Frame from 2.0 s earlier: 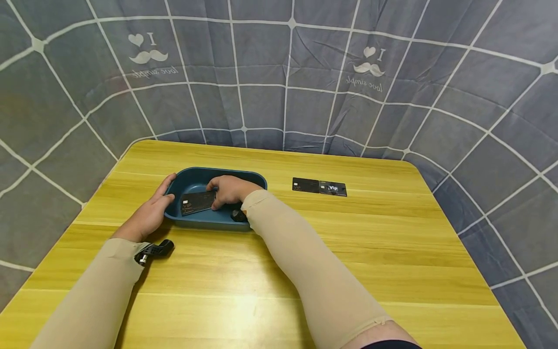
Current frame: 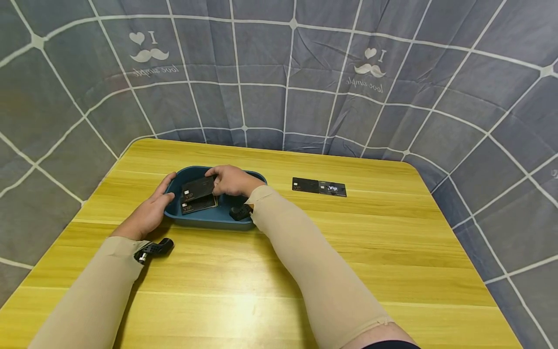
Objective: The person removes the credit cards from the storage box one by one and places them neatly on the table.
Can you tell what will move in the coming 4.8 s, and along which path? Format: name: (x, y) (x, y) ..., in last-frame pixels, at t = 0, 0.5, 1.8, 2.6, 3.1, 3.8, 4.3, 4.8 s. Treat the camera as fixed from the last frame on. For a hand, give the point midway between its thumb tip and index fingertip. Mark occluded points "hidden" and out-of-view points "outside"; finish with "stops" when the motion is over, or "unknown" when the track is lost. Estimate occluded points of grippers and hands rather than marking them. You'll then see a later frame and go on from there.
black credit card: (198, 189) (199, 187) (228, 171) (289, 160) (323, 165) (357, 178) (363, 186) (362, 188)
right hand: (206, 184) (208, 183) (238, 168) (296, 159) (331, 164) (365, 177) (371, 185) (369, 189)

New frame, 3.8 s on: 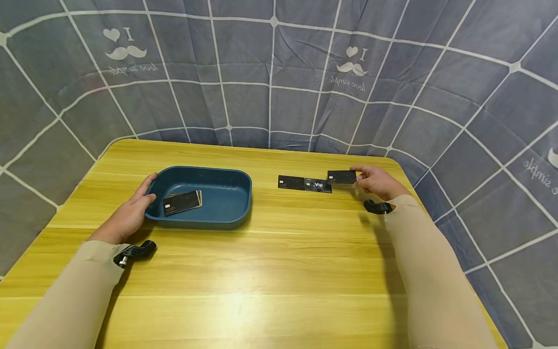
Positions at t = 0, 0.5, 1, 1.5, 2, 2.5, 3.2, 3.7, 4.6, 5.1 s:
right hand: (350, 176) (356, 183) (354, 187) stops

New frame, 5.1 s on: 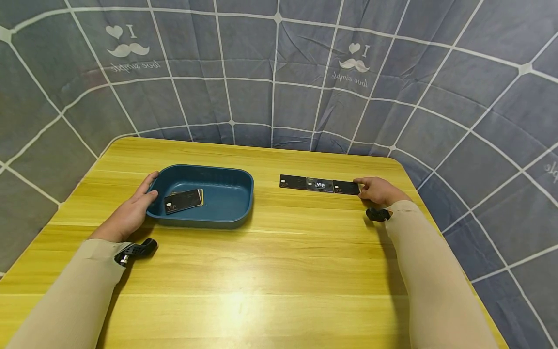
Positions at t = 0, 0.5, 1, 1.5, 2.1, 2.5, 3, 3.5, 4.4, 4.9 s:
right hand: (354, 188) (355, 187) (355, 186) (355, 185) (354, 186) (354, 186) (351, 180) (315, 156) (205, 167) (179, 179)

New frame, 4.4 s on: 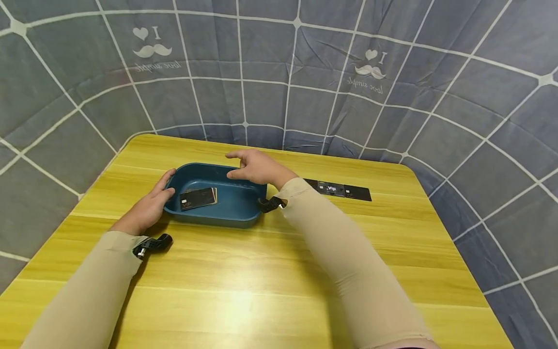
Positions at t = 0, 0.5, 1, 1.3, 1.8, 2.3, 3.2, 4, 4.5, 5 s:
black credit card: (197, 199) (197, 199) (197, 200) (198, 199) (199, 198) (199, 197) (199, 194) (209, 181) (251, 160) (303, 177)
right hand: (223, 165) (196, 177) (200, 190) (205, 192) (207, 195) (207, 193) (206, 187) (217, 175) (261, 156) (311, 174)

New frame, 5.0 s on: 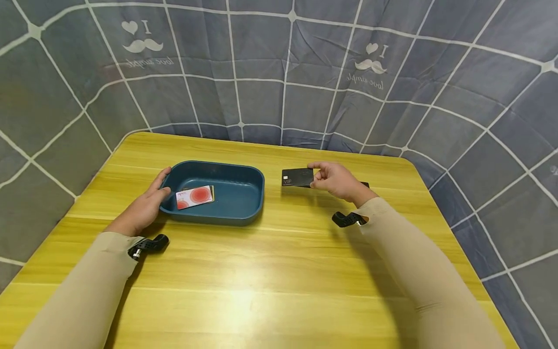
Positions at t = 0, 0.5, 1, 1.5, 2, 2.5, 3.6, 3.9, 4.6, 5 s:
black credit card: (298, 177) (304, 196) (309, 201) (306, 200) (308, 200) (307, 200) (303, 197) (299, 198) stops
right hand: (307, 175) (311, 192) (315, 198) (316, 208) (312, 203) (313, 202) (312, 200) (308, 190) (257, 166) (235, 163)

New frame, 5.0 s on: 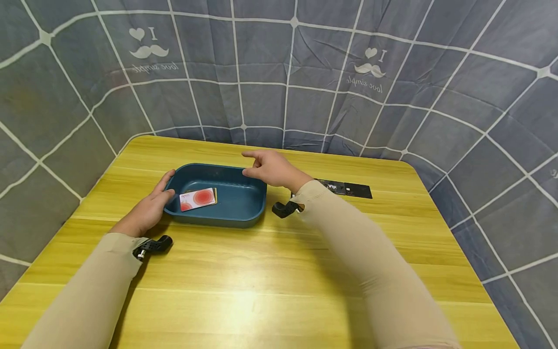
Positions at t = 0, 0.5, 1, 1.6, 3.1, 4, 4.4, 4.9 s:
red and white credit card: (197, 199) (197, 199) (197, 199) (197, 199) (196, 191) (197, 191) (196, 188) (190, 188)
right hand: (239, 163) (214, 167) (203, 177) (201, 187) (203, 189) (205, 187) (204, 185) (198, 184)

